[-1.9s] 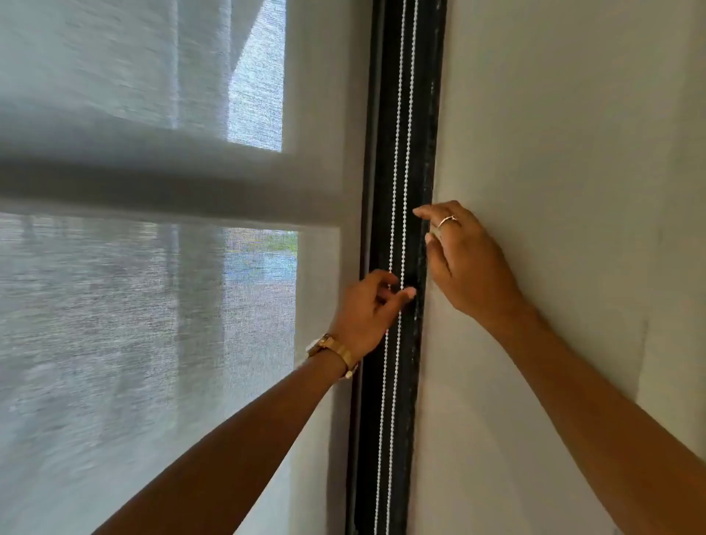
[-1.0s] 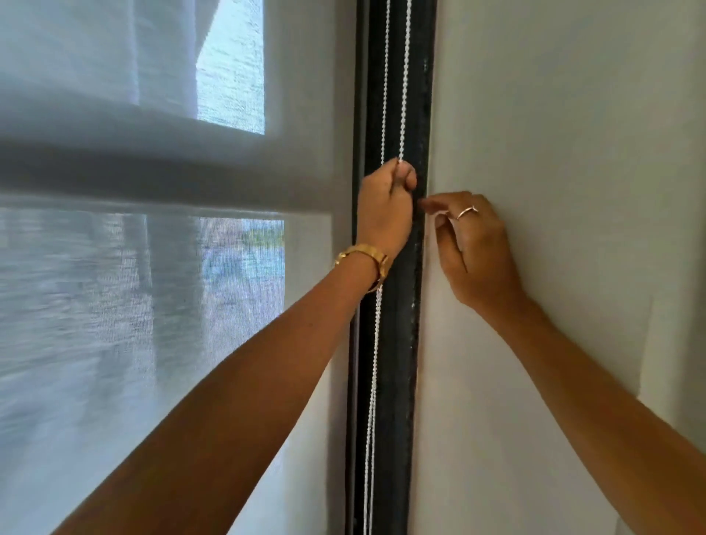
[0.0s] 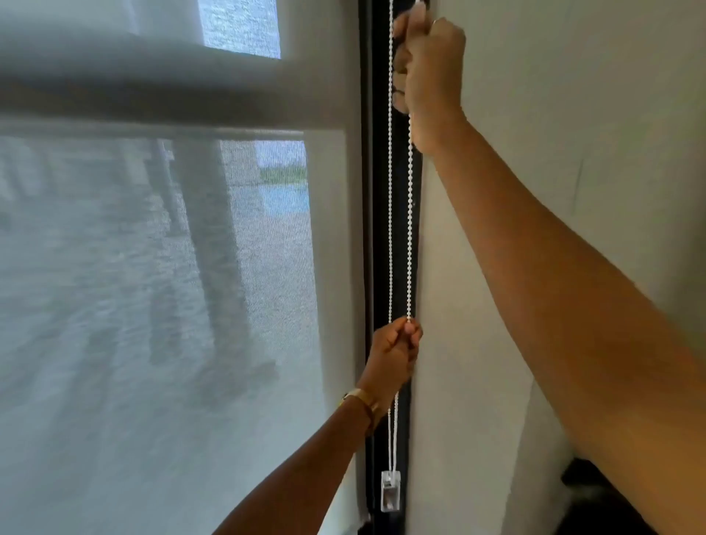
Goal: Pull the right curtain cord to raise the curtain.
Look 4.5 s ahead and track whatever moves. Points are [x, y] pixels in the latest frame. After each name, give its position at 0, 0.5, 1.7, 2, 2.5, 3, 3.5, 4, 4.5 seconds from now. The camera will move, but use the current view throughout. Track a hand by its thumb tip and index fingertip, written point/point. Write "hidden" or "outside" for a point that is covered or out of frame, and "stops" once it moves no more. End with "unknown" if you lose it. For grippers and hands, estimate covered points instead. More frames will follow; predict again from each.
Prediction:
white beaded cord loop with clear weight: [402, 243] [426, 210] [389, 200] [392, 201] [400, 216] [424, 209] [428, 225] [417, 261] [405, 232]
gray mesh roller blind: [182, 248] [159, 201] [111, 189] [97, 205] [99, 224] [138, 202] [129, 193] [112, 216] [124, 186]
left hand: [404, 335]/[417, 343] [379, 189]/[426, 202] [384, 99]/[407, 112] [400, 235]/[415, 243] [409, 290]/[425, 301] [403, 138]/[439, 152] [432, 13]/[470, 31] [429, 117]/[453, 111] [410, 215]/[428, 220]
right hand: [416, 35]/[398, 41] [443, 160]/[427, 182] [438, 217]/[389, 232] [428, 76]/[384, 96] [421, 80]/[401, 70] [428, 230]/[420, 229] [426, 308]/[425, 315] [427, 348]/[410, 347] [431, 225]/[410, 231]

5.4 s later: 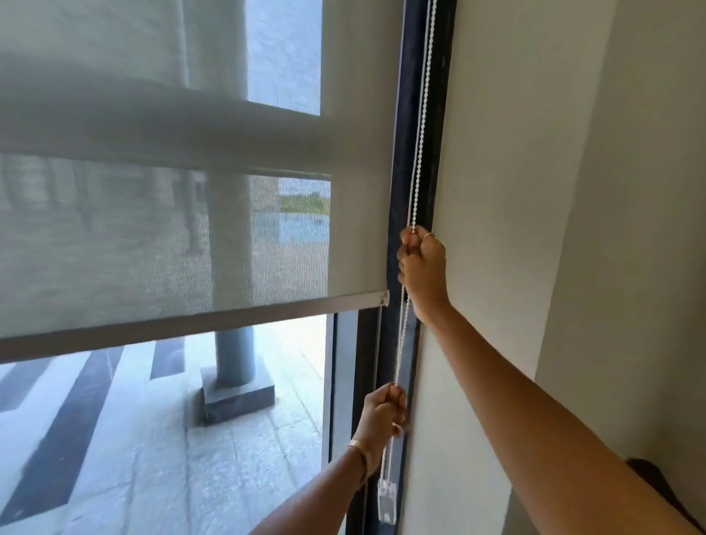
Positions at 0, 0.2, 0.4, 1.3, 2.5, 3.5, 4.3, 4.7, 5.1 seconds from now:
white beaded cord loop with clear weight: [409, 265] [417, 280] [415, 273] [426, 250] [411, 241] [432, 234] [431, 238] [415, 243] [391, 251]
gray mesh roller blind: [193, 165] [206, 177] [215, 169] [210, 109] [170, 55] [184, 41] [182, 26] [171, 28] [140, 16]
left hand: [392, 417]/[406, 410] [401, 387]/[420, 399] [404, 298]/[426, 313] [433, 124]/[453, 141] [416, 259]/[431, 258] [435, 279]/[446, 288] [417, 301]/[431, 303] [418, 276]/[431, 298] [402, 272]/[399, 281]
right hand: [408, 245]/[402, 253] [412, 257]/[406, 259] [415, 255]/[410, 261] [409, 376]/[401, 385] [446, 112]/[420, 117] [454, 173]/[442, 161] [440, 195]/[424, 185] [432, 212]/[417, 211] [421, 242]/[408, 237]

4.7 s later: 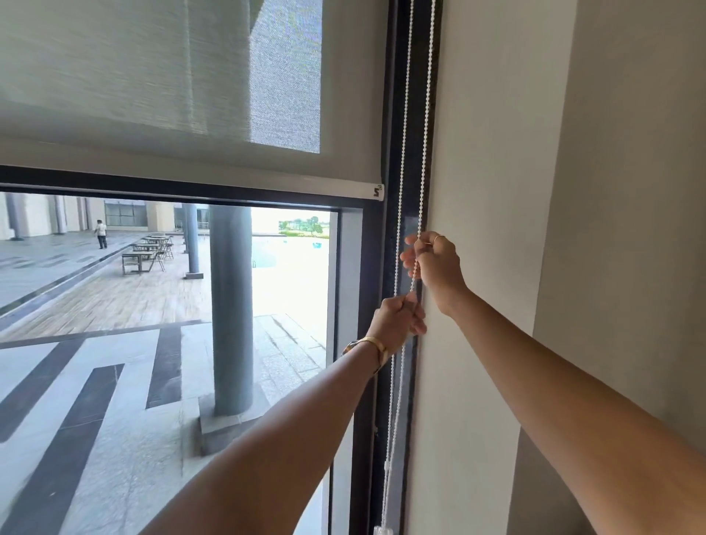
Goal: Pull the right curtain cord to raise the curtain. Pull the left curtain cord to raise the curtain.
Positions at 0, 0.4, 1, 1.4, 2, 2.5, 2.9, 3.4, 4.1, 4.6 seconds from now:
white beaded cord loop with clear weight: [407, 270] [386, 278] [386, 278] [386, 278] hidden hidden hidden hidden hidden hidden
gray mesh roller blind: [193, 92] [167, 83] [167, 83] [167, 83] [167, 83] hidden hidden hidden hidden hidden
left hand: [411, 300]/[423, 321] [396, 296]/[393, 305] [238, 329]/[240, 327] outside unknown
right hand: [422, 241]/[408, 240] [413, 269]/[401, 264] [309, 323]/[302, 316] outside unknown

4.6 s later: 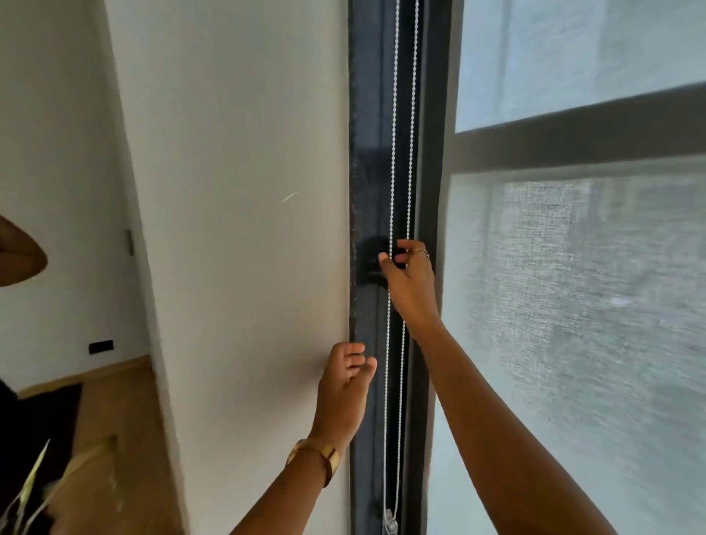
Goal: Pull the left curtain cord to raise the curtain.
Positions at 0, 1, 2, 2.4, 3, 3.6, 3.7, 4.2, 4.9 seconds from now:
white beaded cord loop with clear weight: [399, 265] [402, 250] [396, 271] [415, 274] [377, 300] [384, 294] [369, 294] [364, 287] [355, 295]
gray mesh roller blind: [574, 259] outside outside outside outside outside outside outside outside
left hand: [372, 359]/[366, 346] [352, 1]/[364, 17] [383, 284]/[386, 306] [388, 413]/[376, 436] [324, 238]/[380, 261] [380, 122]/[383, 115] [373, 155]/[367, 151] [354, 267]/[343, 280] [366, 409]/[359, 433]
right hand: [383, 254]/[394, 242] [406, 185]/[387, 190] [432, 217]/[394, 237] [395, 70]/[368, 78] [392, 272]/[363, 275] [389, 430]/[367, 446] [382, 453]/[360, 466] [411, 267]/[361, 287] [356, 57]/[327, 102]

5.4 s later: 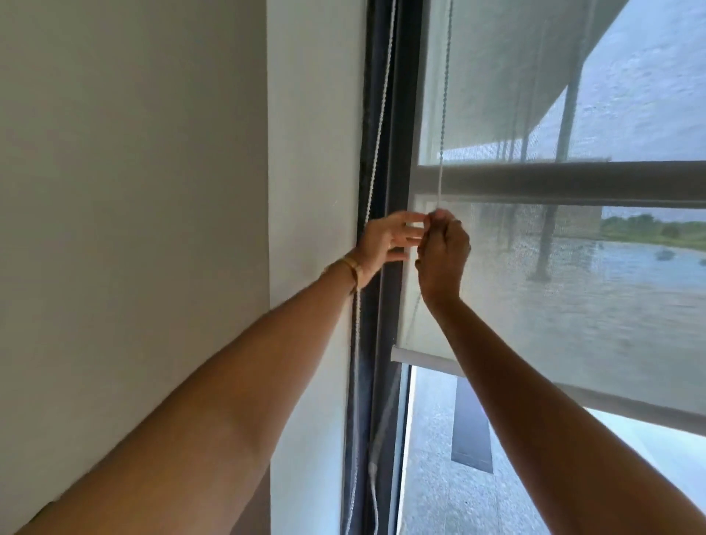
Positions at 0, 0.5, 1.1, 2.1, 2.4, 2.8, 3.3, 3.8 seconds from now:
white beaded cord loop with clear weight: [403, 265] [406, 259] [401, 252] [374, 255] [378, 254] [384, 243] [398, 249] [378, 242]
gray mesh roller blind: [563, 204] [561, 172] [570, 138] [574, 99] [581, 80] [579, 71] [605, 64] [703, 19]
left hand: [413, 223]/[428, 224] [421, 84]/[439, 97] [407, 203]/[413, 210] [376, 325]/[386, 330] [379, 353]/[389, 363] [373, 363]/[384, 368] [380, 363]/[389, 370] [417, 323]/[377, 296]
right hand: [439, 219]/[419, 232] [412, 312]/[407, 340] [398, 393]/[388, 425] [397, 164]/[373, 163] [391, 221]/[376, 214] [390, 233]/[381, 228] [401, 233]/[385, 226] [461, 262]/[448, 256]

